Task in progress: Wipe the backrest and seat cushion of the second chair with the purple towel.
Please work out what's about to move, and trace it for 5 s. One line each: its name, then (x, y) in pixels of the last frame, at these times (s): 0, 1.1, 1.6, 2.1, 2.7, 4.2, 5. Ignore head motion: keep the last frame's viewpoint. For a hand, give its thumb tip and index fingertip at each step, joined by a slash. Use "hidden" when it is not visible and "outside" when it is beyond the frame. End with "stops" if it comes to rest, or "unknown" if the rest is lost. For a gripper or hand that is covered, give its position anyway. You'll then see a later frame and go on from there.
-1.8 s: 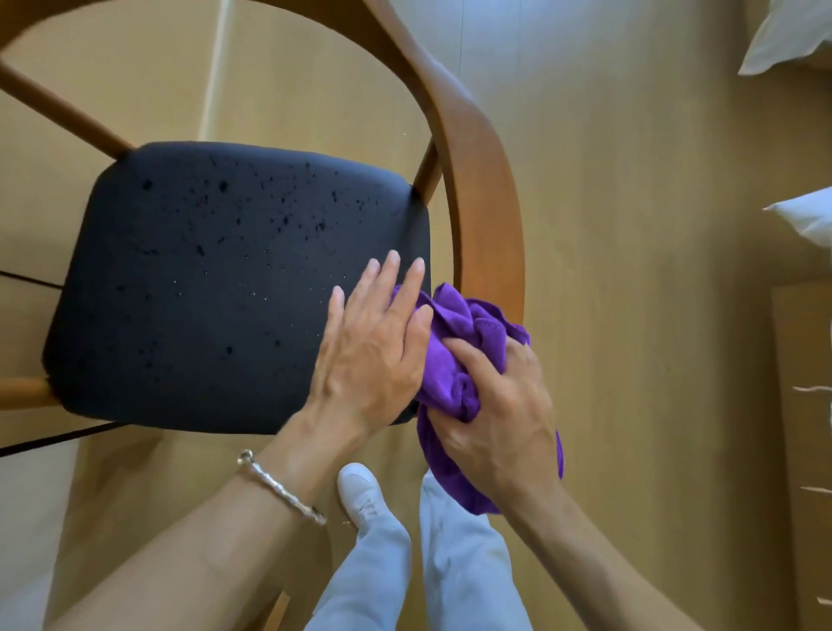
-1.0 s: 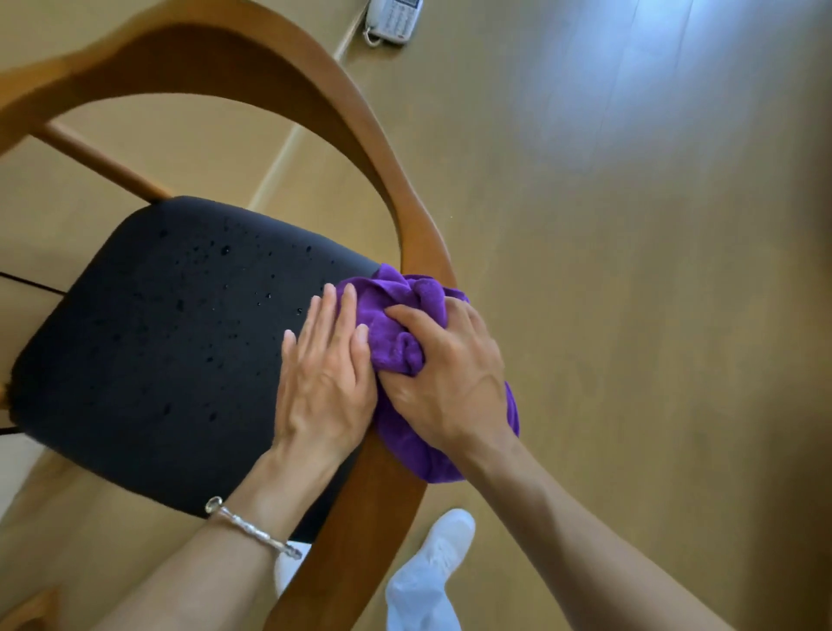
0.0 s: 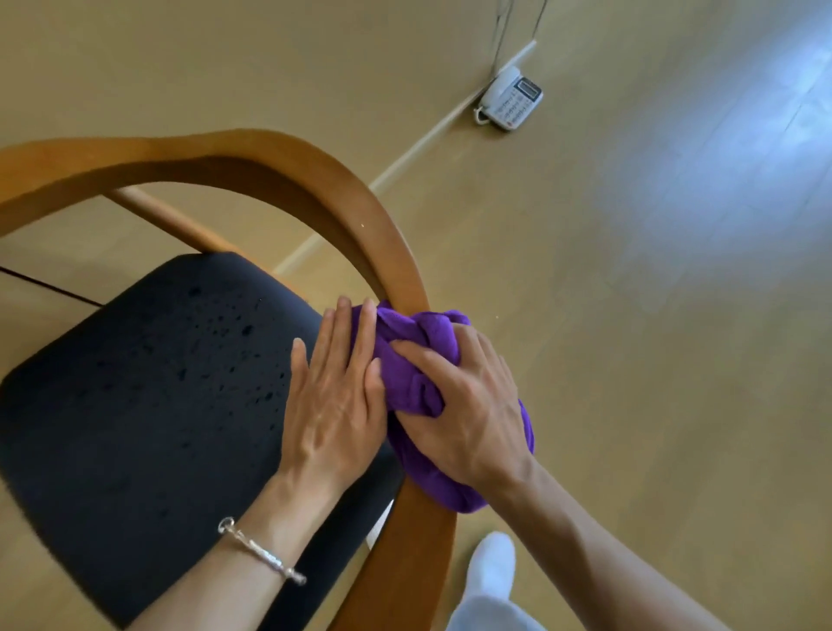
purple towel: (435, 388) (309, 177) (245, 154) (163, 144) outside (1, 178) (367, 152)
left hand: (377, 354)/(362, 298) (203, 168)/(160, 133) (150, 157)/(102, 133) (77, 172)/(9, 148) outside outside (354, 134)/(291, 89)
right hand: (393, 390)/(398, 341) (222, 158)/(218, 155) (155, 148)/(155, 147) (108, 178)/(87, 168) outside outside (324, 130)/(326, 139)

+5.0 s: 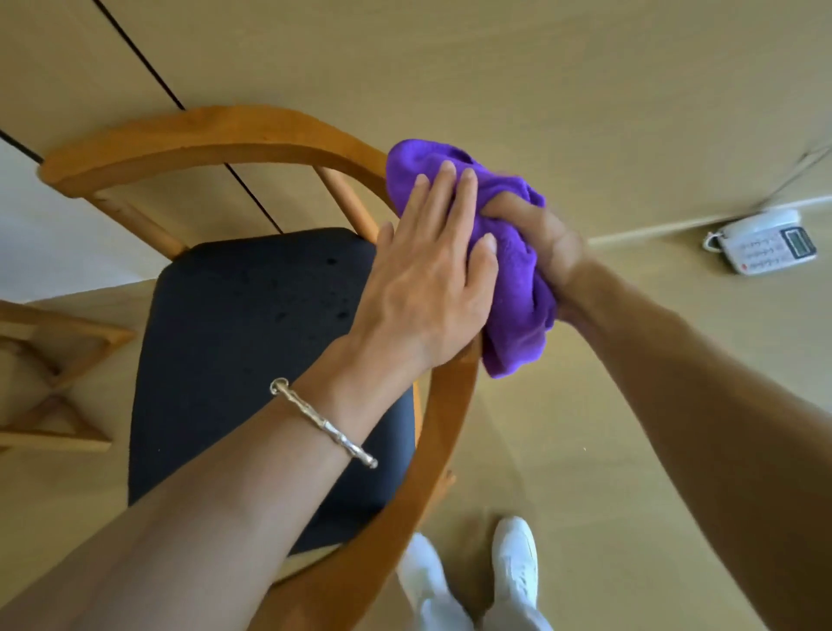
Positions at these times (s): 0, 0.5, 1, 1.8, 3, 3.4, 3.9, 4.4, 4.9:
purple towel: (501, 247) (474, 495) (482, 458) (485, 241) (474, 209) (458, 191) (498, 263) (483, 469) outside
left hand: (486, 231)/(464, 162) (472, 493)/(460, 387) (497, 415)/(471, 319) (473, 139)/(438, 107) (430, 123)/(397, 117) (407, 118)/(379, 114) (486, 205)/(459, 167) (474, 459)/(480, 381) outside/(419, 549)
right hand: (469, 210)/(470, 217) (471, 486)/(466, 457) (487, 421)/(480, 407) (470, 206)/(468, 211) (442, 178)/(444, 188) (421, 166)/(424, 176) (469, 227)/(466, 232) (473, 433)/(471, 416) (385, 609)/(392, 575)

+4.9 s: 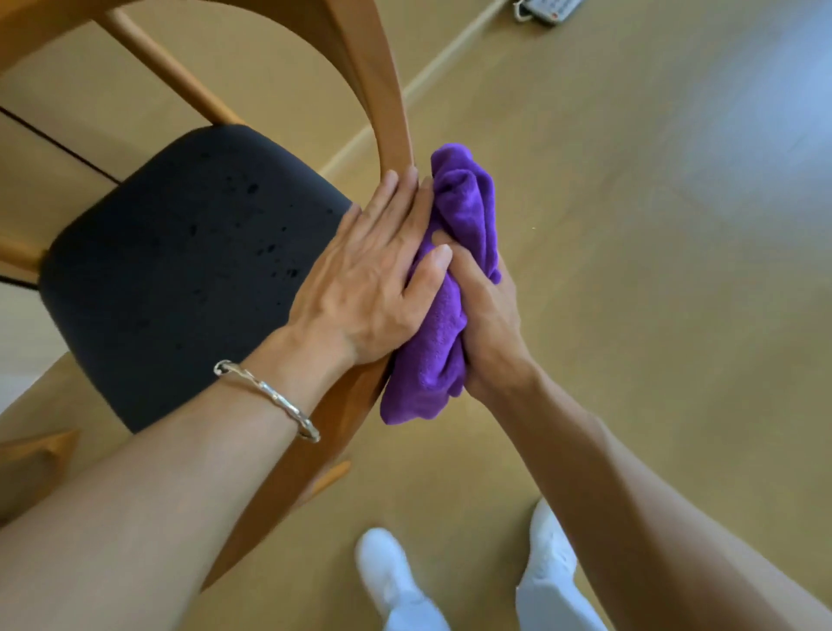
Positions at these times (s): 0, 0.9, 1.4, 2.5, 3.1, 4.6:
purple towel: (446, 286) (214, 615) (162, 558) (217, 264) (288, 276) (316, 227)
left hand: (440, 246)/(427, 173) (149, 595)/(212, 483) outside/(36, 431) (127, 198)/(160, 157) (147, 177)/(198, 157) (178, 144)/(215, 120)
right hand: (434, 240)/(426, 243) (191, 582)/(242, 543) (105, 541)/(131, 472) (213, 245)/(240, 214) (258, 263)/(320, 247) (276, 234)/(333, 198)

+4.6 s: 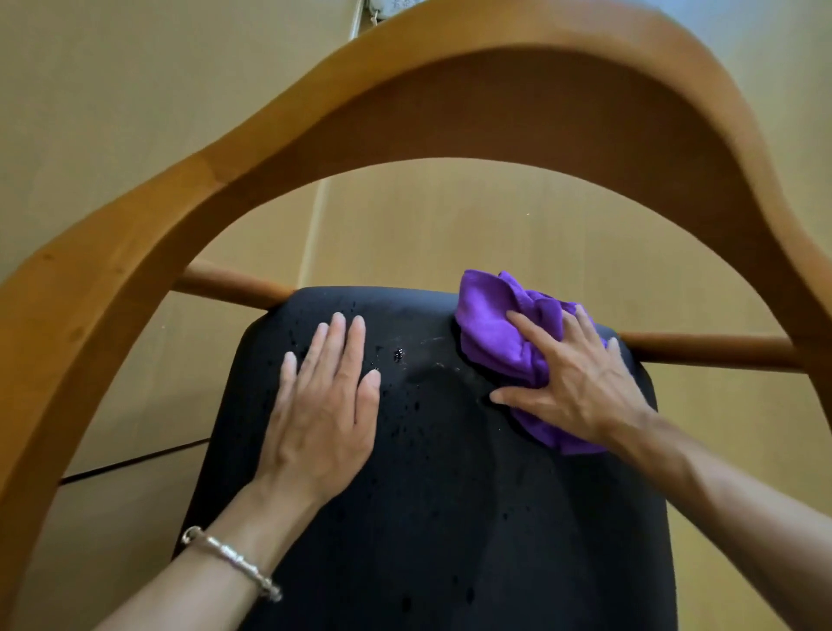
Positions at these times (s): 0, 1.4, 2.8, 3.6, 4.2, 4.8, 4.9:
purple towel: (530, 354) (304, 379) (314, 365) (279, 410) outside outside outside
left hand: (371, 373)/(355, 311) (201, 498)/(176, 438) outside outside outside outside outside
right hand: (491, 390)/(508, 310) (270, 438)/(241, 402) (267, 390)/(245, 340) (219, 425)/(202, 383) outside outside outside

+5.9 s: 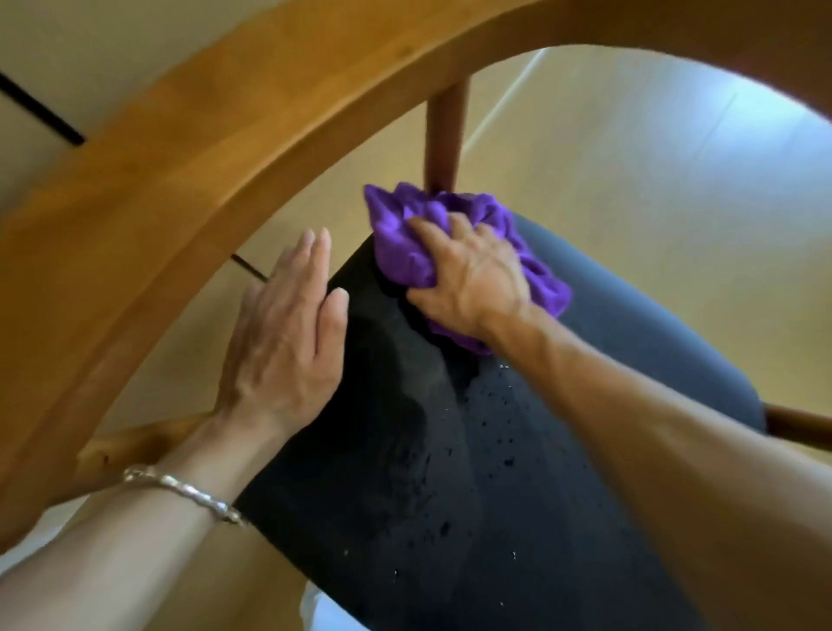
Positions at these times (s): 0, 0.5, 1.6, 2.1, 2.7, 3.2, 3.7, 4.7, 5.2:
purple towel: (458, 258) (543, 252) (551, 430) (611, 365) (667, 363) (656, 379) (600, 499) (750, 417) (639, 550)
left hand: (339, 289)/(321, 224) (401, 267)/(402, 206) (420, 359)/(435, 303) (419, 360)/(439, 304) (419, 358)/(437, 302) (419, 359)/(437, 302) (418, 360)/(434, 303) (551, 394)/(557, 340) (543, 396)/(556, 339)
right hand: (411, 285)/(415, 208) (513, 268)/(512, 201) (499, 450)/(502, 399) (574, 356)/(583, 310) (637, 343)/(655, 301) (643, 384)/(664, 324) (543, 504)/(567, 464) (728, 403)/(772, 365) (610, 533)/(625, 483)

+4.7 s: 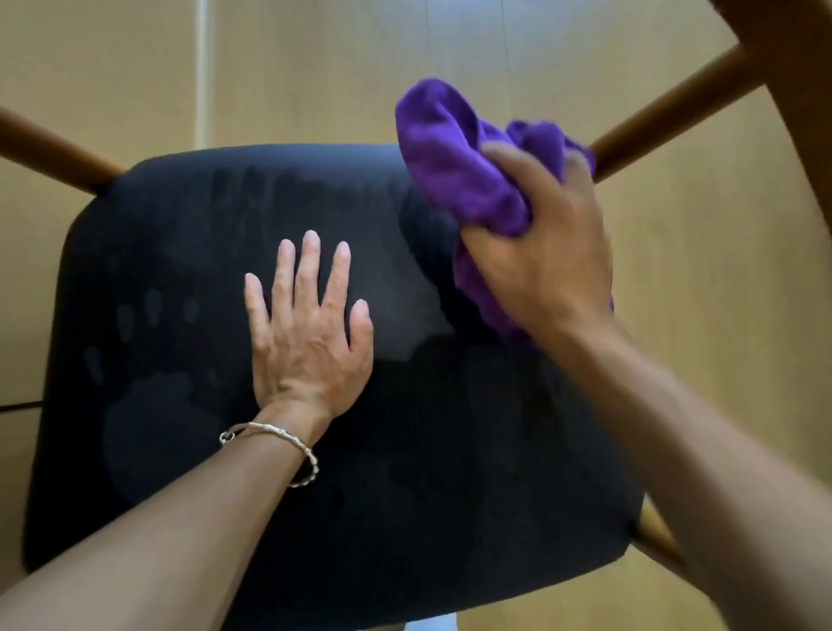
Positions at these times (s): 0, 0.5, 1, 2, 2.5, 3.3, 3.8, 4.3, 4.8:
purple towel: (497, 195) (500, 382) (529, 394) (531, 254) (490, 235) (469, 231) (463, 233) (340, 259) (167, 466)
left hand: (355, 304)/(333, 248) (353, 311)/(332, 248) (353, 311)/(330, 249) (352, 311)/(329, 249) (354, 315)/(333, 252) (351, 314)/(329, 250) (356, 314)/(329, 254) (266, 361)/(206, 349) (256, 615)/outside
right hand: (466, 197)/(484, 132) (468, 388)/(462, 332) (484, 415)/(492, 359) (502, 251)/(507, 210) (456, 228)/(471, 181) (428, 263)/(429, 213) (426, 257)/(425, 205) (313, 289)/(272, 246) (171, 534)/(111, 534)

